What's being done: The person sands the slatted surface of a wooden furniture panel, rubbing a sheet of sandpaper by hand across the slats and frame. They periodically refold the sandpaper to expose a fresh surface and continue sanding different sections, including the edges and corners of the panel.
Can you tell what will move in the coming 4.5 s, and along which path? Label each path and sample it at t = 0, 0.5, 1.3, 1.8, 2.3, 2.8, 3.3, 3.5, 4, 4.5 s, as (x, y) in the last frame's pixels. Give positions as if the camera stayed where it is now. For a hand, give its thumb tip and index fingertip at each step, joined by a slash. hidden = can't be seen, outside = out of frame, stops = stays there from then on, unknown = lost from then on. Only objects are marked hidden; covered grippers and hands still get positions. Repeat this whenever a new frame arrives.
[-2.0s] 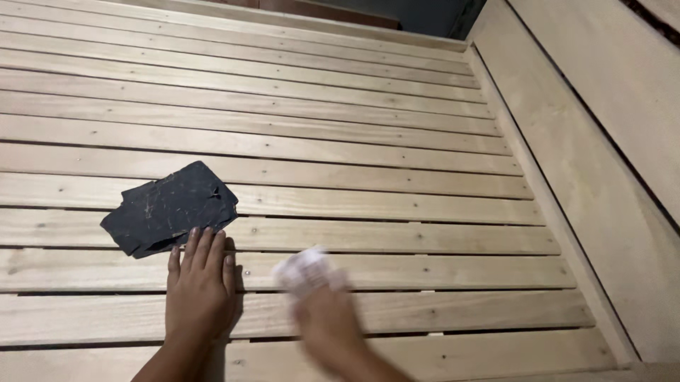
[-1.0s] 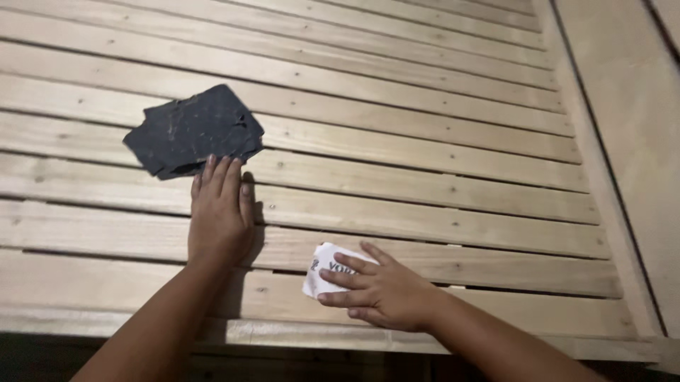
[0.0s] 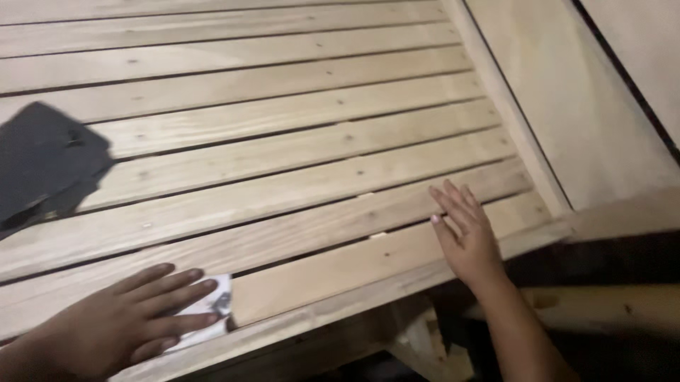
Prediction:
orange sandpaper sheet with white backing: (186, 313) (406, 249) (371, 263) (222, 249) (378, 181) (135, 196) (338, 111) (159, 113) (348, 68) (240, 51)
left hand: (179, 350)/(223, 310) (402, 266)/(429, 253) (374, 285)/(410, 252) (214, 274)/(243, 227) (388, 213)/(396, 182) (157, 217)/(150, 179) (347, 126)/(346, 96) (185, 121)/(171, 95) (367, 93)/(364, 51) (258, 40)/(251, 14)
right hand: (433, 216)/(431, 188) (455, 211)/(462, 181) (462, 206)/(470, 176) (422, 193)/(427, 165) (401, 134)/(397, 119) (359, 112)/(365, 97) (371, 112)/(381, 94) (353, 121)/(369, 99) (354, 132)/(376, 103) (351, 132)/(373, 104)

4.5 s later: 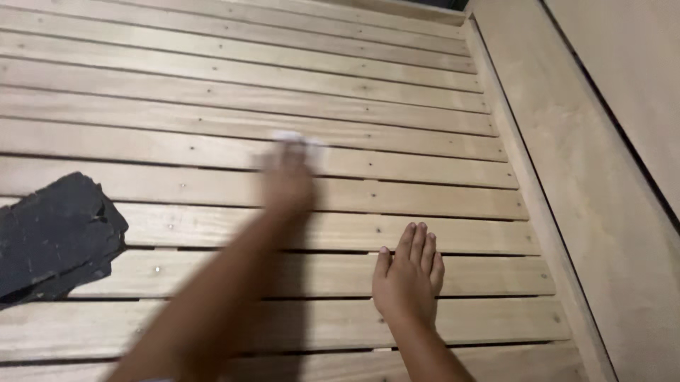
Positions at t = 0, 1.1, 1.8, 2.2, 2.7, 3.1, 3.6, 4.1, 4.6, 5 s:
orange sandpaper sheet with white backing: (295, 156) (316, 292) (15, 314) (58, 325) outside outside outside outside outside outside
left hand: (316, 150)/(315, 126) (337, 341)/(343, 298) (64, 317)/(26, 285) (140, 325)/(88, 293) outside outside outside outside outside outside
right hand: (385, 250)/(415, 225) (395, 234)/(420, 209) (387, 214)/(414, 194) (182, 249)/(191, 206) outside outside outside outside outside outside

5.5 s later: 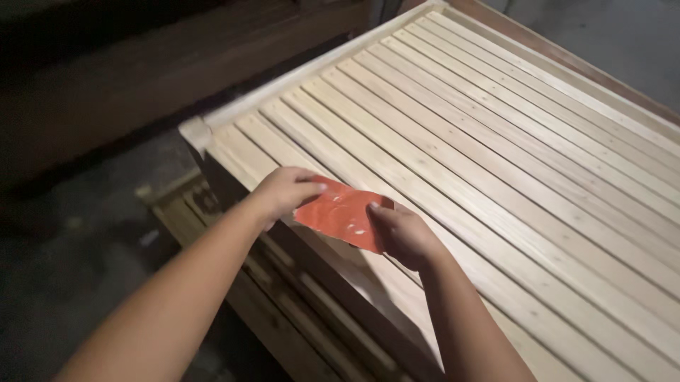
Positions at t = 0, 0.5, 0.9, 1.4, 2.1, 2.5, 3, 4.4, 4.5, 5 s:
orange sandpaper sheet with white backing: (342, 213) (354, 170) (318, 117) (286, 151) (273, 159) (266, 165) (313, 189) (265, 162) (279, 149) (262, 155)
left hand: (327, 186)/(329, 184) (251, 147)/(254, 145) (245, 98)/(248, 96) (268, 108)/(274, 112) (270, 127)/(273, 133) (270, 128)/(273, 134) (269, 124)/(269, 133) (267, 124)/(266, 136) stops
right hand: (371, 203)/(356, 202) (371, 161)/(374, 150) (306, 114)/(320, 91) (263, 154)/(278, 147) (254, 156)/(284, 131) (236, 183)/(280, 145) (275, 206)/(319, 160) (238, 174)/(283, 136) (246, 160)/(289, 118) (237, 164)/(290, 127)

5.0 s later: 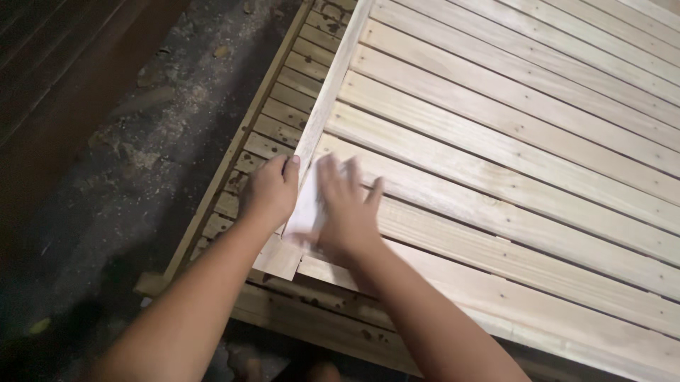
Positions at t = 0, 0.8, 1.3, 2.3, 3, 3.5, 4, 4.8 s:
orange sandpaper sheet with white backing: (317, 206) (316, 204) (326, 202) (339, 137) (329, 149) (329, 143) (368, 52) (358, 74)
left hand: (295, 158)/(290, 168) (292, 157)/(287, 168) (309, 177)/(306, 151) (368, 143)/(342, 99) (353, 161)/(335, 117) (359, 149)/(336, 106) (404, 51)/(378, 10) (393, 76)/(366, 35)
right hand: (292, 231)/(331, 152) (289, 239)/(323, 162) (318, 210)/(342, 152) (394, 143)/(410, 116) (391, 144)/(406, 114) (401, 120)/(426, 98) stops

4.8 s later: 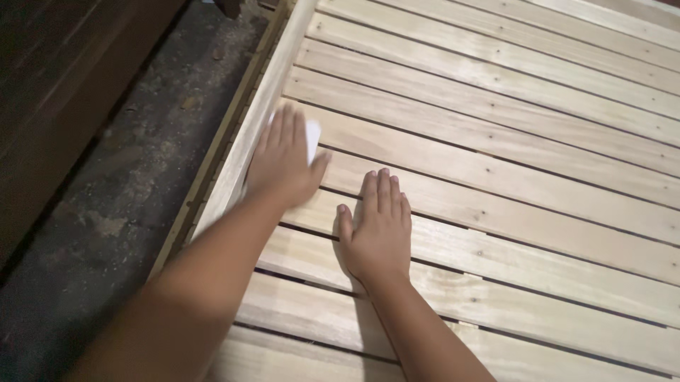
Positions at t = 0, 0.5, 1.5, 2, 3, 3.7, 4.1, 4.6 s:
orange sandpaper sheet with white backing: (290, 151) (246, 283) (279, 190) (258, 247) (285, 224) (420, 211) (280, 139) (351, 143)
left hand: (331, 149)/(296, 105) (282, 294)/(254, 236) (316, 195)/(282, 150) (303, 244)/(263, 196) (321, 248)/(298, 203) (429, 249)/(436, 202) (309, 143)/(299, 109) (363, 148)/(360, 116)
right hand: (343, 207)/(375, 172) (345, 202)/(376, 169) (347, 199)/(377, 166) (347, 199)/(378, 165) (470, 219)/(474, 197) (457, 220)/(470, 192) (453, 226)/(472, 197) (452, 229)/(476, 202)

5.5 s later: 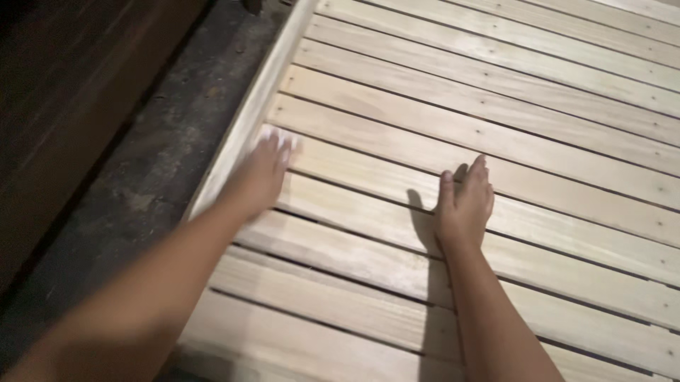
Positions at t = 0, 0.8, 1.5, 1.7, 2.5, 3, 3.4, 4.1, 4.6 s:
orange sandpaper sheet with white backing: (273, 153) (280, 161) (266, 234) (332, 196) (254, 286) (261, 267) (260, 268) (273, 259) (270, 257)
left hand: (290, 153)/(295, 133) (301, 170)/(292, 136) (225, 225)/(249, 220) (194, 208)/(210, 201) (218, 239)/(214, 242) (221, 235)/(216, 240) (220, 232)/(217, 237) (201, 229)/(214, 227) (203, 230)/(215, 229)
right hand: (447, 176)/(482, 158) (342, 185)/(364, 156) (282, 236)/(267, 220) (329, 202)/(337, 169) (231, 307)/(212, 276) (222, 289)/(226, 245) (213, 285)/(229, 238) (228, 274)/(237, 237) (218, 271)/(238, 229)

